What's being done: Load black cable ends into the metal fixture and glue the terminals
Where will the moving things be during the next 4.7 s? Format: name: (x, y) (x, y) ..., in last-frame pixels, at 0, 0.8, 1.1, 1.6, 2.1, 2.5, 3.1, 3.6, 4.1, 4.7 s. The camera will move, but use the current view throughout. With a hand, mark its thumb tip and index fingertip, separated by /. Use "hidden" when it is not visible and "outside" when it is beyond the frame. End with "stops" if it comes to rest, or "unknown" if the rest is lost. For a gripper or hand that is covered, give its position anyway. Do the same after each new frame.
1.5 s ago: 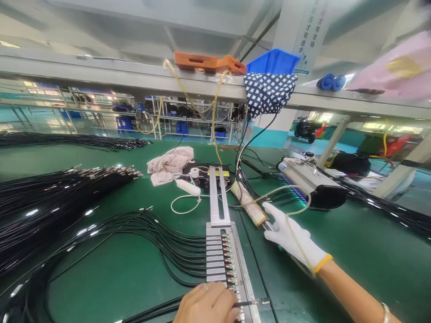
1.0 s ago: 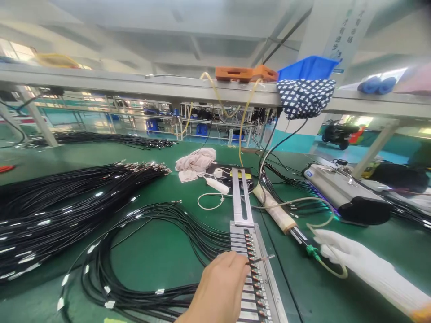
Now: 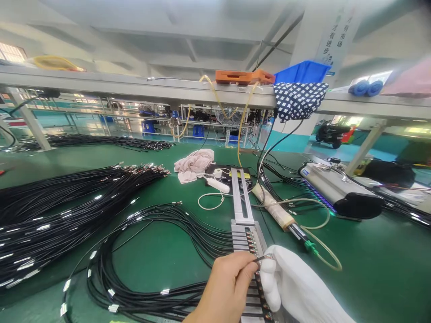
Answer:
black cable with metal terminal: (257, 259) (207, 213) (180, 197) (164, 199) (166, 199) (165, 197) (169, 200) stops
pale pink cloth: (194, 164) (194, 164) (194, 164) (194, 167) (194, 170) (194, 172) (191, 174) (192, 175) (191, 175) (189, 174)
left hand: (255, 262)/(262, 282) (204, 216)/(212, 225) (175, 199)/(183, 206) (160, 200)/(165, 204) (161, 202)/(167, 205) (161, 200)/(167, 205) (166, 202)/(171, 206) stops
right hand: (264, 257)/(254, 251) (268, 224)/(270, 231) (206, 217)/(205, 224) unknown

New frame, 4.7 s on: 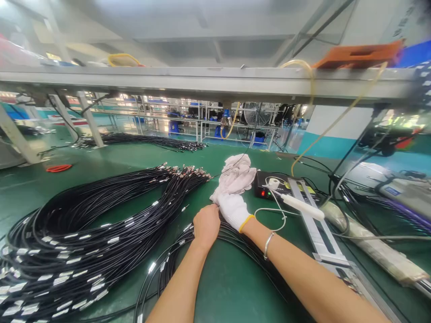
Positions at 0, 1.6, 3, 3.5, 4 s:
black cable with metal terminal: (218, 206) (217, 215) hidden (286, 273) (300, 279)
pale pink cloth: (234, 177) (236, 175) (252, 175) stops
right hand: (216, 207)/(220, 201) (227, 188)/(232, 186) outside unknown

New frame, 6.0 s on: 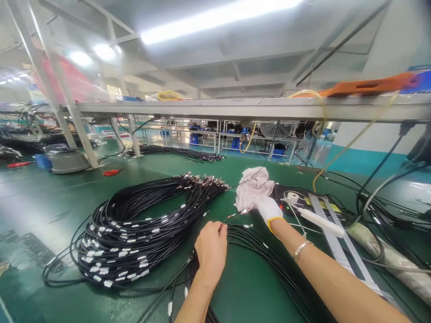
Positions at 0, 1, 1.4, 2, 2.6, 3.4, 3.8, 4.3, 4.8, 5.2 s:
black cable with metal terminal: (223, 223) (230, 232) (230, 231) (222, 222) (232, 229) (234, 231) (234, 230) (237, 234) stops
left hand: (222, 226)/(224, 232) (227, 236)/(229, 244) (227, 237)/(228, 245) (223, 226)/(225, 234) (230, 232)/(232, 237) (231, 235)/(233, 242) (233, 235)/(233, 242) (235, 238)/(236, 243) stops

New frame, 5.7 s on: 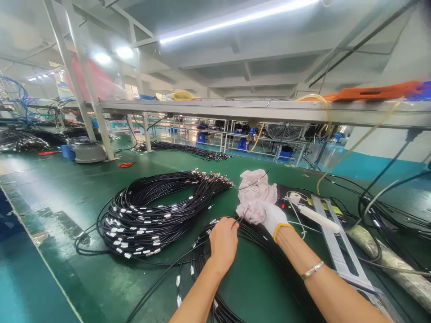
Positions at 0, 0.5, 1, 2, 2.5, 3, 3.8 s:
black cable with metal terminal: (238, 222) (262, 233) (307, 285) (322, 295) (282, 254) (246, 211) (238, 202)
black cable with metal terminal: hidden (285, 226) outside outside outside outside outside
left hand: (234, 225)/(237, 229) (269, 238)/(272, 249) (329, 306)/(321, 316) (353, 310)/outside (292, 253)/(291, 279) (247, 213)/(244, 219) (244, 199)/(243, 210)

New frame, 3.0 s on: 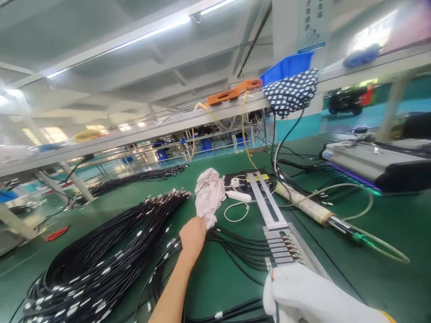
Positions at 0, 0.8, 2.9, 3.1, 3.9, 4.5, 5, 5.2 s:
black cable with metal terminal: (202, 219) (192, 215) (191, 218) (192, 218) (195, 213) (219, 209) (268, 263) (277, 279)
black cable with metal terminal: (273, 283) (274, 279) hidden hidden (273, 274) (276, 263) (295, 260) (297, 272)
left hand: (202, 220)/(203, 226) (194, 210)/(200, 219) (202, 211)/(201, 222) (200, 209)/(203, 221) (202, 210)/(205, 218) (223, 210)/(224, 215) (275, 267)/(275, 280) (290, 285)/(286, 302)

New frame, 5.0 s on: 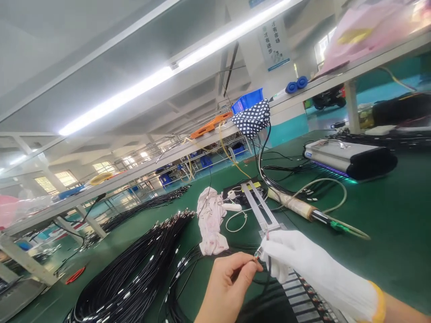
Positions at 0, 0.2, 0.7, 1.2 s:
black cable with metal terminal: (253, 259) (257, 269) (210, 238) (421, 274)
black cable with metal terminal: (269, 251) (270, 260) (346, 270) (426, 185)
left hand: (255, 259)/(262, 273) (261, 268)/(269, 287) (209, 237)/(218, 255) outside
right hand: (258, 244)/(267, 261) (261, 256)/(271, 276) (327, 251)/(335, 285) (417, 161)/(410, 176)

